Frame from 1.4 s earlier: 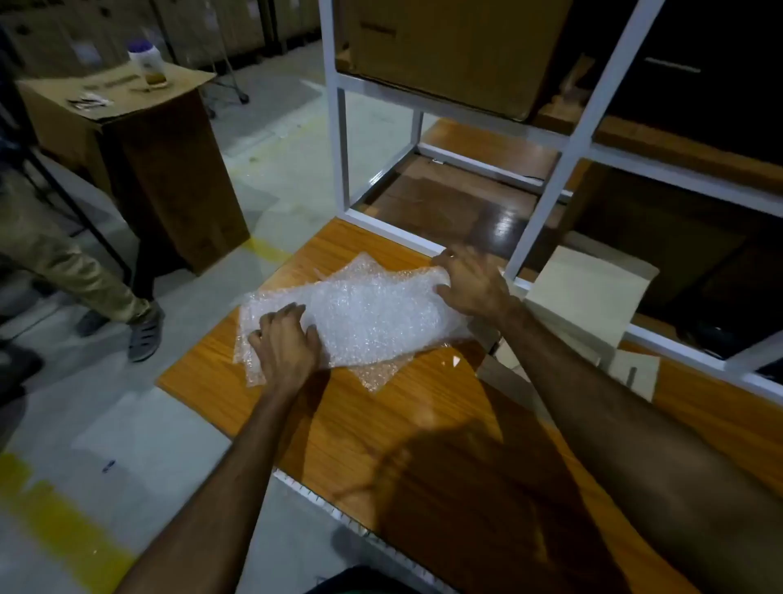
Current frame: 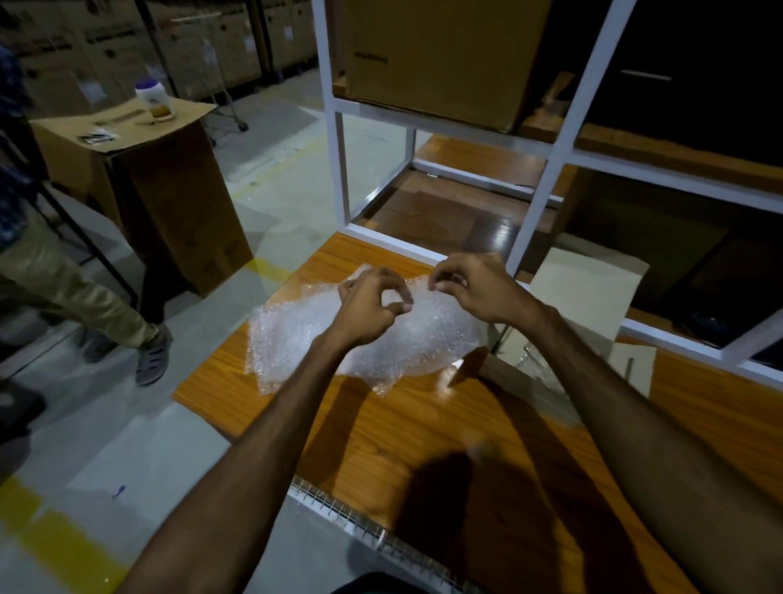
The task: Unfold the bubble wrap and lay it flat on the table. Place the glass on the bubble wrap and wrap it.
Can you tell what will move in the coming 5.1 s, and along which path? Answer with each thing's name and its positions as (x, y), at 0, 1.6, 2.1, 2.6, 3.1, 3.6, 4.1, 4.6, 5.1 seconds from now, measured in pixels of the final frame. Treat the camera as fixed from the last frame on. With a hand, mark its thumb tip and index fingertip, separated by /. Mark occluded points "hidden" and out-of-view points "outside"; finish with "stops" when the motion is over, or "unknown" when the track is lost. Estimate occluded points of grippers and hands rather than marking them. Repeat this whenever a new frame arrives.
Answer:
bubble wrap sheet: (373, 331) (579, 517) (577, 518) (565, 514) (566, 515) (559, 516) (550, 508) (559, 517) (564, 512)
small clear glass: hidden (537, 359) (537, 359) (537, 359) (537, 359) (537, 359) (537, 359) (524, 350) (558, 354)
left hand: (409, 305)/(410, 305) (414, 424)/(412, 424) (431, 424)/(423, 400) (556, 502)/(535, 453) (477, 467)/(444, 416) (474, 461)/(441, 428) (441, 469)/(433, 460) (447, 469)/(436, 454) (442, 478)/(427, 458)
right hand: (437, 286)/(428, 289) (734, 537)/(739, 534) (733, 529)/(746, 500) (582, 510)/(590, 465) (684, 532)/(699, 490) (684, 494)/(686, 469) (559, 373)/(539, 342) (534, 372)/(529, 354) (588, 347)/(588, 350)

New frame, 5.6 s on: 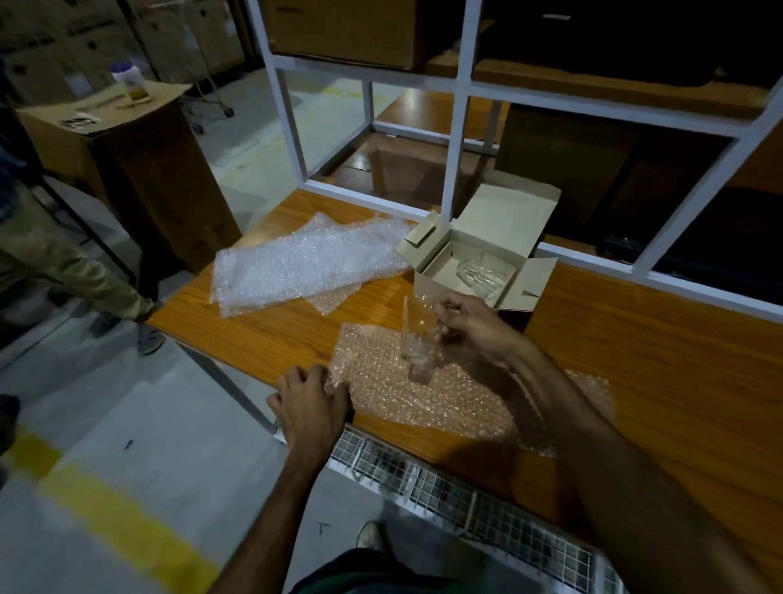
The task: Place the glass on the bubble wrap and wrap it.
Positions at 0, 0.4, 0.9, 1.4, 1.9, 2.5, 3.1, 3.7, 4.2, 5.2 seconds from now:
bubble wrap sheet: (459, 394) (466, 395) (467, 393) (479, 390) (483, 391) (490, 393) (516, 402) (515, 411) (523, 401) (539, 413)
small clear glass: (418, 333) (374, 366) (362, 372) (366, 373) (370, 373) (379, 365) (411, 362) (424, 372) (438, 376) (466, 387)
left hand: (345, 384)/(324, 380) (338, 390)/(315, 397) (327, 394)/(329, 408) (353, 369)/(356, 384) (366, 377)/(373, 380) (394, 376)/(373, 378) (416, 396)/(414, 391) (403, 384)/(398, 369) (451, 403)/(429, 390) (485, 403)/(466, 401)
right hand: (437, 309)/(430, 314) (384, 344)/(374, 348) (366, 349)/(360, 355) (375, 346)/(372, 354) (379, 349)/(379, 356) (408, 348)/(406, 352) (440, 385)/(428, 371) (432, 366)/(452, 394) (468, 404)/(464, 402) (475, 391)/(481, 425)

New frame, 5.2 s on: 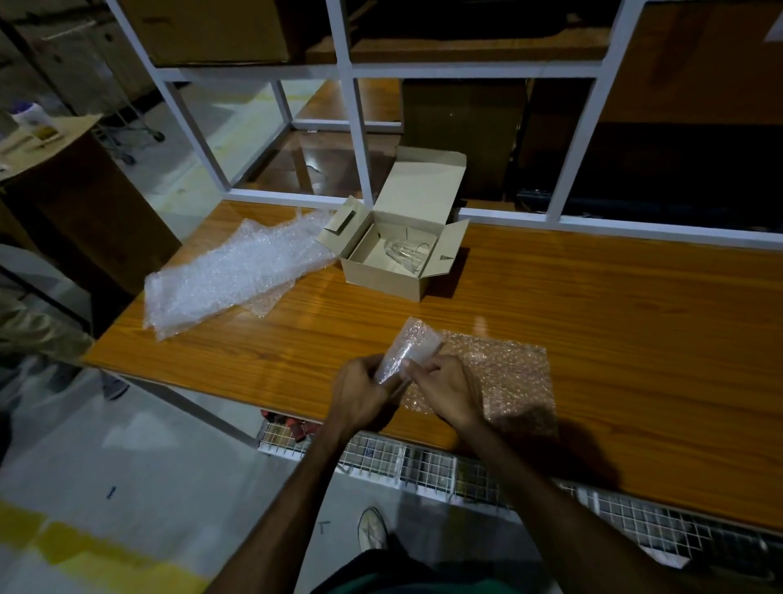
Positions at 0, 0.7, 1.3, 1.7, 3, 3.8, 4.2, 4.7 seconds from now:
bubble wrap sheet: (465, 365) (453, 342) (453, 334) (457, 337) (440, 332) (445, 341) (447, 340) (438, 323)
small clear glass: (403, 356) (405, 342) (416, 351) (425, 347) (431, 339) (440, 347) (442, 347) (428, 337)
left hand: (412, 366)/(401, 368) (416, 364)/(388, 353) (416, 367)/(400, 352) (438, 369)/(410, 349) (433, 360)/(413, 361) (426, 381)/(424, 324) (426, 377)/(441, 332) (418, 364)/(422, 323)
right hand: (405, 357)/(417, 388) (439, 364)/(440, 374) (416, 343)/(434, 379) (431, 354)/(440, 381) (466, 326)/(460, 324) (435, 320)/(448, 310) (449, 315)/(494, 291) (441, 332)/(447, 312)

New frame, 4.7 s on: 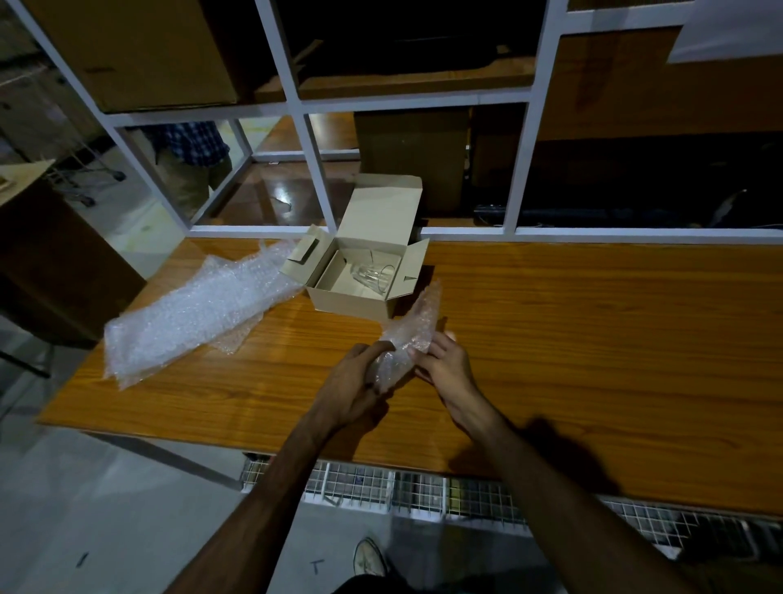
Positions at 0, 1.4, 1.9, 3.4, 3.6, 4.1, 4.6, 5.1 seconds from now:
bubble wrap sheet: (406, 343) (368, 364) (362, 365) (366, 340) (367, 340) (372, 338) (356, 319) (365, 314)
small clear glass: (398, 359) (367, 368) (362, 367) (365, 342) (366, 341) (371, 339) (356, 319) (365, 314)
left hand: (390, 386)/(391, 345) (374, 376)/(368, 351) (370, 389)/(350, 332) (366, 363)/(368, 312) (369, 361)/(373, 311) (370, 350)/(368, 309) (347, 334)/(342, 320) (336, 324)/(337, 322)
right hand: (410, 352)/(414, 332) (368, 339)/(375, 318) (365, 352)/(362, 364) (370, 333)/(378, 323) (367, 338)/(380, 323) (387, 341)/(380, 323) (391, 290)/(400, 281) (381, 305)/(389, 287)

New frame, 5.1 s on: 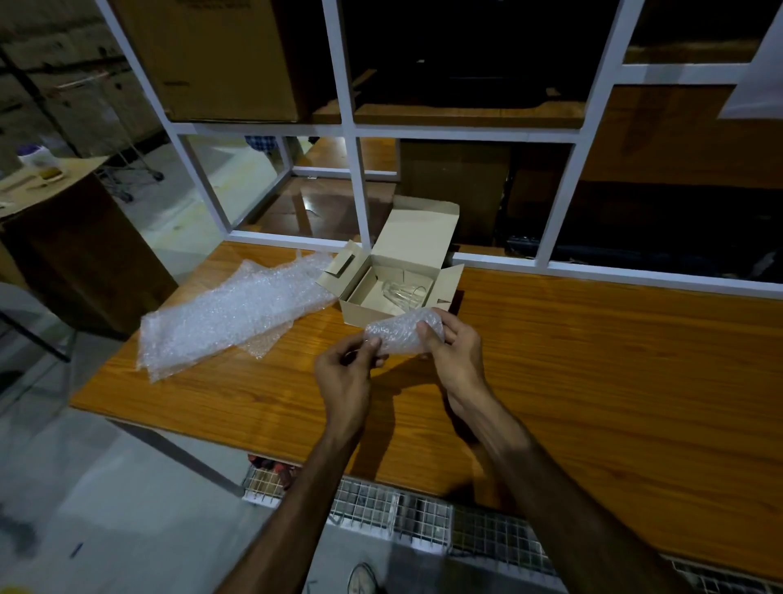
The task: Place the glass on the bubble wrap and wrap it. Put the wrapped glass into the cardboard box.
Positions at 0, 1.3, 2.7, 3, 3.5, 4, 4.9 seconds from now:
bubble wrap sheet: (403, 333) (377, 315) (391, 304) (389, 306) (389, 305) (381, 304) (381, 304)
small clear glass: (403, 333) (377, 315) (391, 304) (389, 306) (389, 305) (381, 304) (381, 304)
left hand: (374, 340)/(374, 337) (346, 316)/(348, 308) (372, 296)/(370, 292) (372, 301)/(371, 292) (362, 302)/(368, 292) (298, 321)/(303, 316) (262, 306)/(267, 304)
right hand: (419, 325)/(427, 309) (385, 307)/(406, 299) (409, 307)/(408, 308) (404, 303)/(405, 307) (409, 301)/(409, 297) (346, 319)/(339, 320) (295, 306)/(299, 288)

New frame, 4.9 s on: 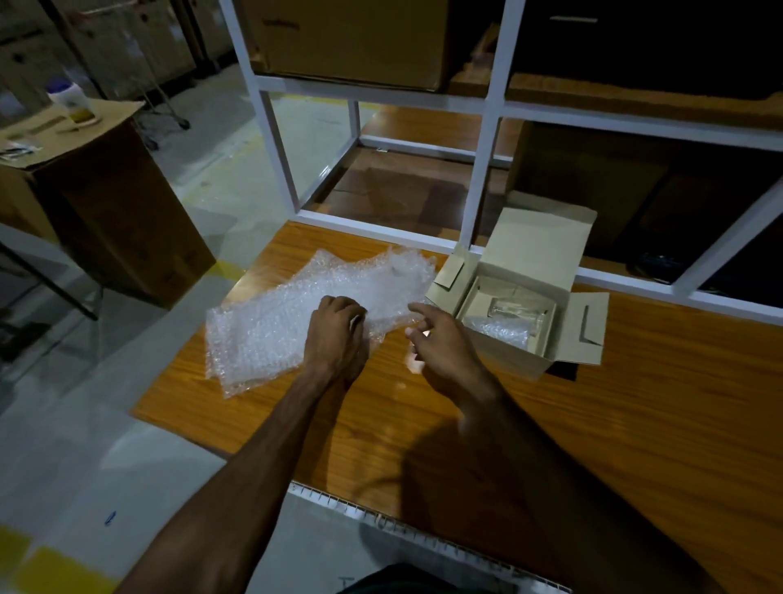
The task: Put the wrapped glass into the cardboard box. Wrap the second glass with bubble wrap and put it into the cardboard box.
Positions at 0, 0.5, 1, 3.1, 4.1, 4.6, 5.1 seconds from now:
bubble wrap sheet: (316, 316) (319, 315) (349, 308) (539, 459) (528, 457) (518, 451) (520, 454)
left hand: (356, 318)/(360, 315) (337, 320)/(349, 309) (317, 338)/(330, 328) (510, 447)/(494, 403) (441, 413)/(407, 381) (406, 423)/(394, 416) (415, 426)/(376, 434)
right hand: (406, 327)/(407, 303) (386, 315)/(378, 266) (439, 326)/(455, 274) (555, 460)/(561, 419) (651, 434)/(669, 405) (550, 318)/(553, 327) (527, 315)/(540, 313)

